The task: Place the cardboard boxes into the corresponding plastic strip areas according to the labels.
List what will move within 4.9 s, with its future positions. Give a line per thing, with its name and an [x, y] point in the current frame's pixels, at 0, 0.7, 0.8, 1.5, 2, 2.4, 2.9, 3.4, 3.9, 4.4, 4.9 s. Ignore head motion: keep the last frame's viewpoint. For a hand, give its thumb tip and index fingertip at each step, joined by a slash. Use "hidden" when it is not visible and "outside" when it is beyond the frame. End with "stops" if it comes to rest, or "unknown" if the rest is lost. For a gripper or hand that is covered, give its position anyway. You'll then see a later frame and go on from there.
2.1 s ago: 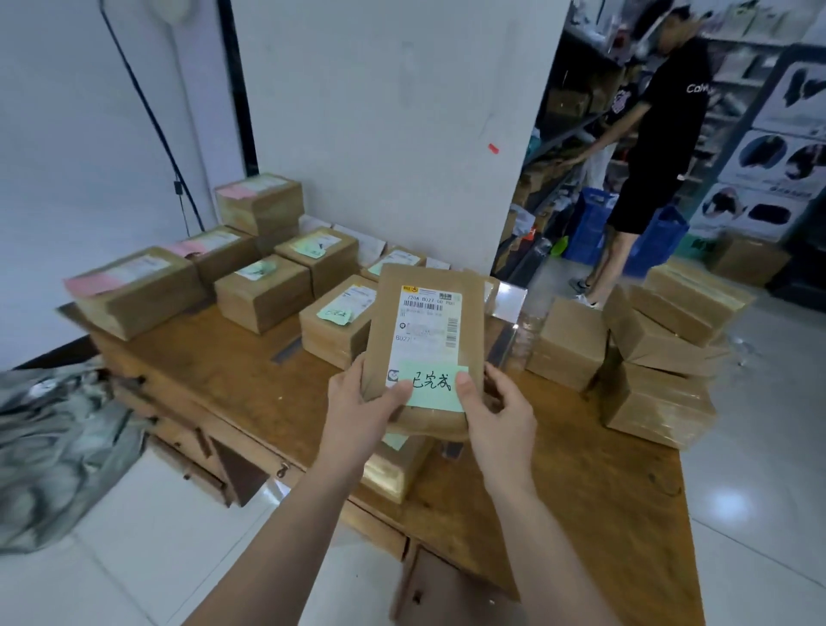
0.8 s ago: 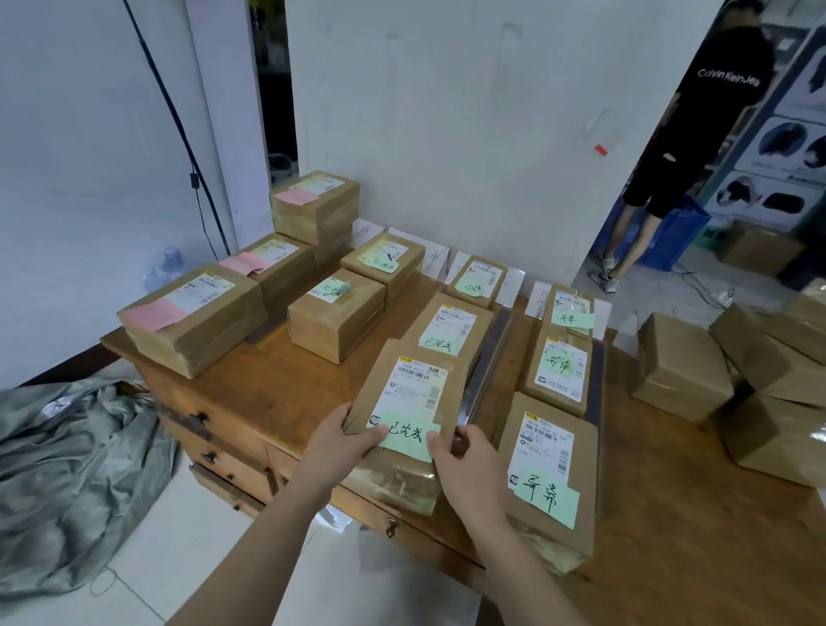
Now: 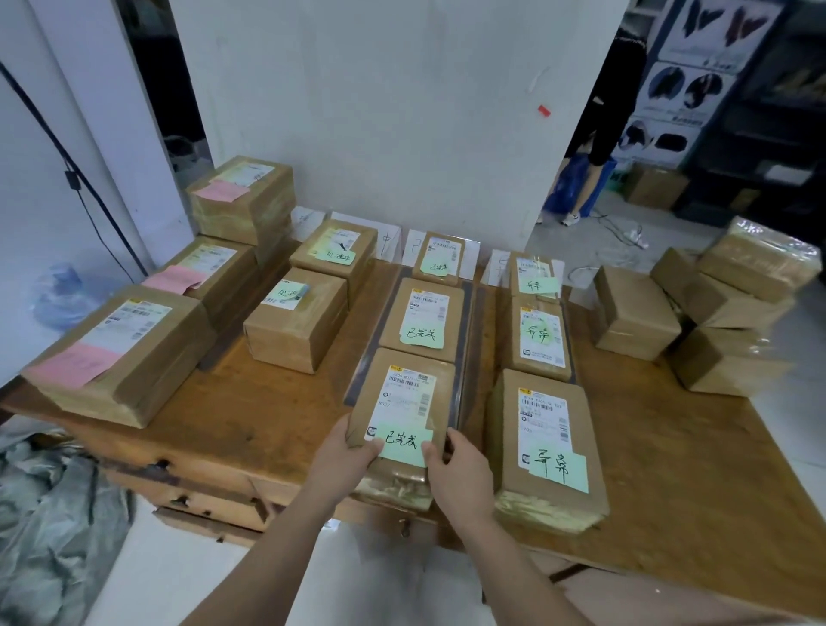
small taped box with green 异常 note: [759, 258] [759, 258] [759, 258] [759, 258] [759, 258] [759, 258] [757, 256] [775, 260] [762, 283] [738, 303] [689, 299]
left hand: [379, 441]/[373, 417] [462, 385]/[459, 347] [497, 379]/[494, 333] [713, 385]/[714, 332] [763, 322]/[766, 283] [757, 273]/[754, 243] [736, 268]/[719, 222] [773, 224]/[759, 231] [747, 257]/[734, 237] [729, 282]/[702, 257] [691, 309]/[664, 286]
right hand: [429, 439]/[435, 431] [499, 404]/[515, 376] [528, 403]/[548, 372] [752, 405]/[767, 365] [800, 347]/[815, 321] [800, 302]/[819, 280] [791, 287]/[796, 276] [823, 259]/outside [811, 281]/[812, 274] [784, 302]/[784, 305] [744, 314]/[729, 325]

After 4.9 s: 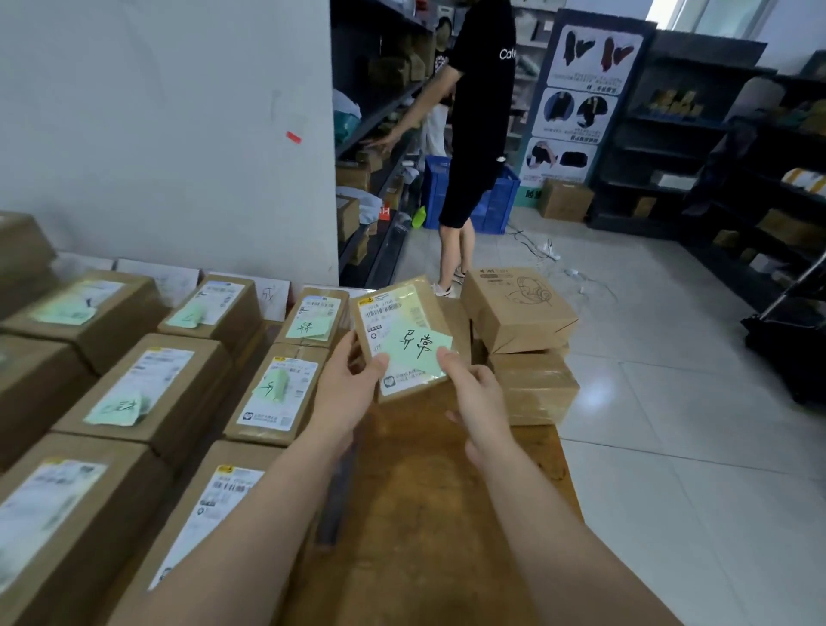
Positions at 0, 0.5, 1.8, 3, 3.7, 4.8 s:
small taped box with green 异常 note: [403, 338] [326, 315] [303, 293] [309, 297] stops
left hand: [384, 353]/[368, 326] [302, 322]/[292, 312] [279, 290]/[276, 283] [471, 341]/[461, 303] [501, 334]/[494, 302] [498, 305]/[503, 307]
right hand: [442, 353]/[448, 363] [351, 320]/[361, 332] [319, 291]/[333, 304] [519, 359]/[533, 332] [561, 344]/[574, 322] [554, 267]/[557, 264]

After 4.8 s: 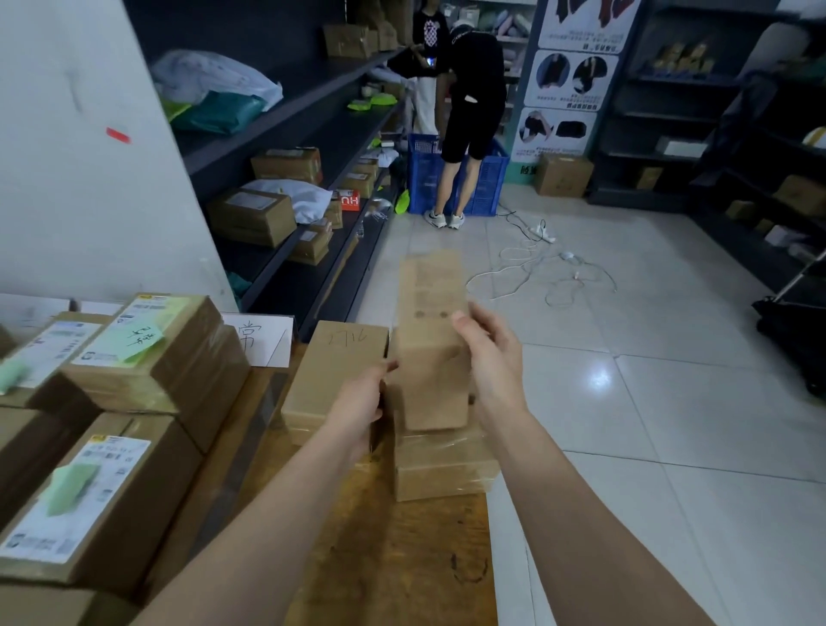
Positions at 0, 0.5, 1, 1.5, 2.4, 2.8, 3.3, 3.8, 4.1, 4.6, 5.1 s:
headset-print box with yellow note: [432, 341] [385, 359] [351, 350] [235, 396] outside outside outside [10, 320] [51, 320] [65, 334] [56, 327]
left hand: [385, 357]/[399, 355] [344, 354]/[323, 353] [250, 375]/[262, 367] [32, 483]/[57, 432] outside outside outside outside outside outside outside
right hand: [446, 311]/[463, 299] [381, 378]/[435, 353] [370, 375]/[400, 354] [224, 471]/[272, 414] outside outside outside outside outside/[12, 316] outside/[37, 327] outside

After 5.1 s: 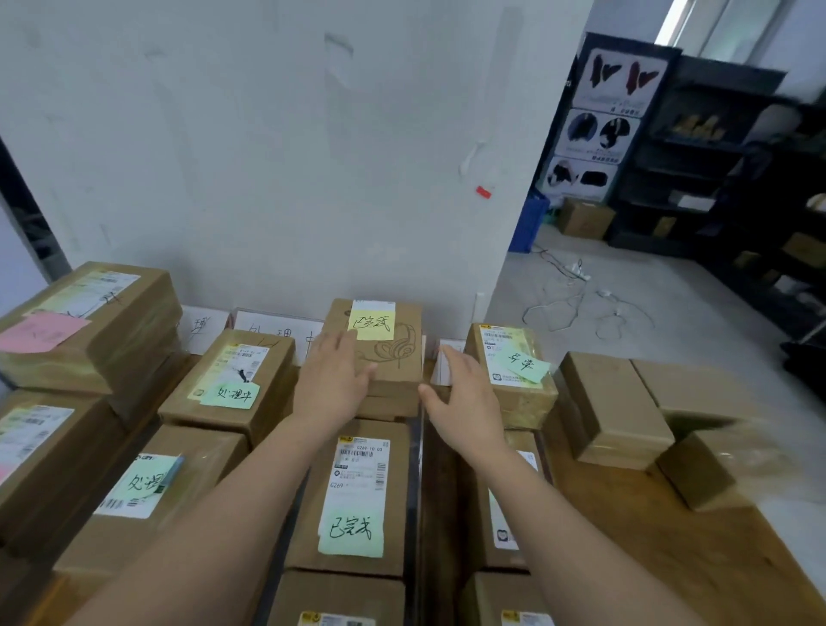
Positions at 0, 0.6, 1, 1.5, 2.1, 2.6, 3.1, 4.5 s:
small taped box with green 处理中 note: [725, 467] [725, 467] [725, 467] [725, 467] [716, 467] [708, 492] [700, 521] [642, 544]
left hand: [375, 361]/[355, 328] [597, 459]/[581, 400] [765, 552]/[742, 477] [798, 514]/[783, 455] [762, 484]/[725, 436] [754, 459]/[688, 466] [745, 540]/[713, 507] outside
right hand: [421, 380]/[444, 340] [675, 500]/[681, 438] outside outside [809, 506]/[807, 472] outside/[810, 498] [814, 534]/[797, 508] [799, 553]/[824, 536]

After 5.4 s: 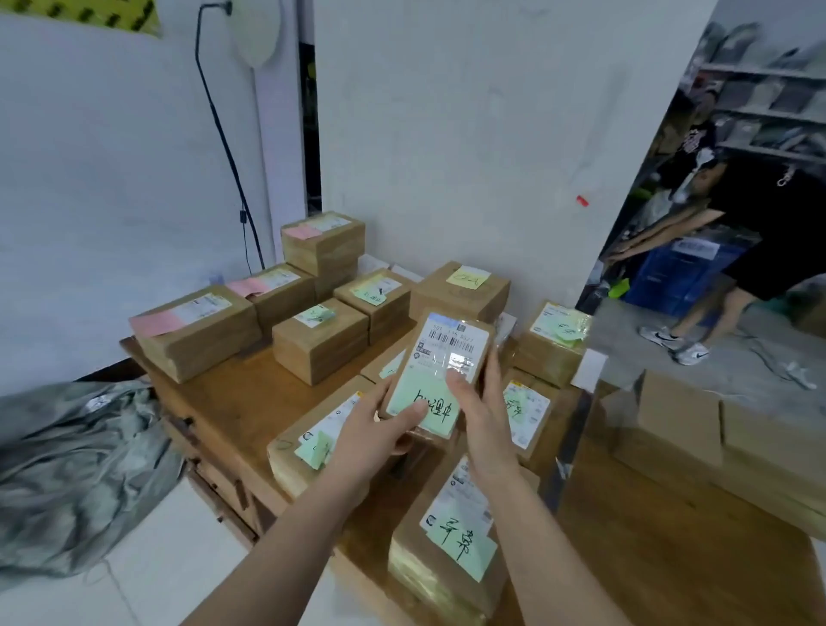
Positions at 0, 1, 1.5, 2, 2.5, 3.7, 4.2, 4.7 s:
small taped box with green 处理中 note: [436, 377] [214, 312] [212, 341] [229, 359] [234, 353] [221, 349] hidden hidden
left hand: [428, 401]/[417, 378] [204, 318]/[218, 317] [208, 341]/[217, 347] [224, 360]/[235, 369] [237, 356]/[248, 358] [417, 374]/[441, 341] [569, 462]/[587, 425] [697, 475]/[698, 447]
right hand: [439, 370]/[487, 336] [235, 328]/[276, 309] [236, 353]/[266, 344] [251, 375]/[273, 370] [256, 372]/[280, 365] [446, 428]/[491, 394] [611, 526]/[669, 491] [733, 527]/[783, 501]

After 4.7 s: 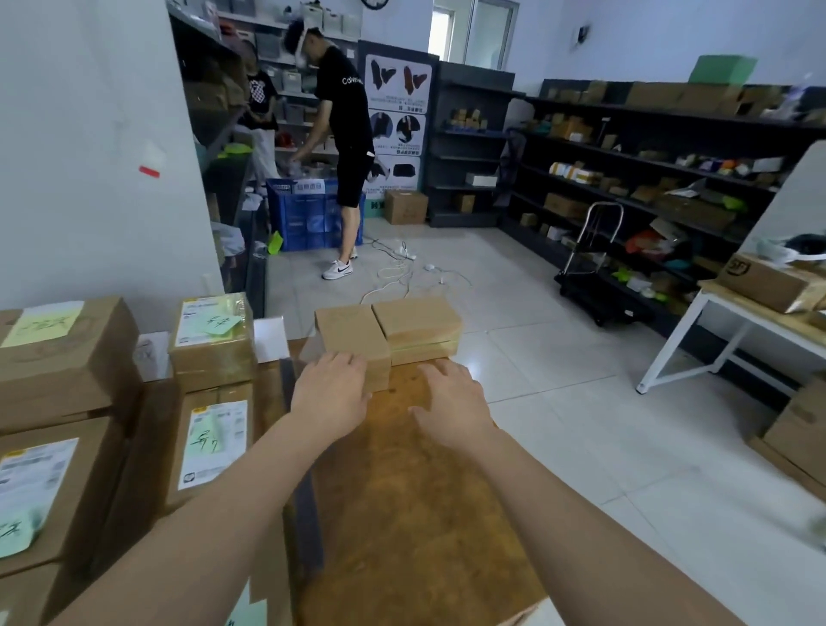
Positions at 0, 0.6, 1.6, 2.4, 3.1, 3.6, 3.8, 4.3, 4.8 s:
cardboard box with handwritten 2716: [351, 341] [351, 341] [348, 350] [349, 347] [353, 356] [377, 390] [389, 414] [436, 459] [450, 483]
left hand: [373, 386]/[364, 363] [371, 377]/[366, 358] [359, 392]/[349, 357] [326, 393]/[328, 357] [354, 393]/[339, 366] [399, 435]/[370, 409] [405, 461]/[369, 431] [421, 475]/[384, 460] [419, 431]/[403, 427]
right hand: [407, 405]/[420, 363] [407, 378]/[410, 352] [385, 380]/[379, 352] [372, 373]/[374, 350] [383, 376]/[384, 358] [409, 410]/[410, 392] [421, 437]/[426, 413] [479, 445]/[482, 415] [482, 422]/[477, 388]

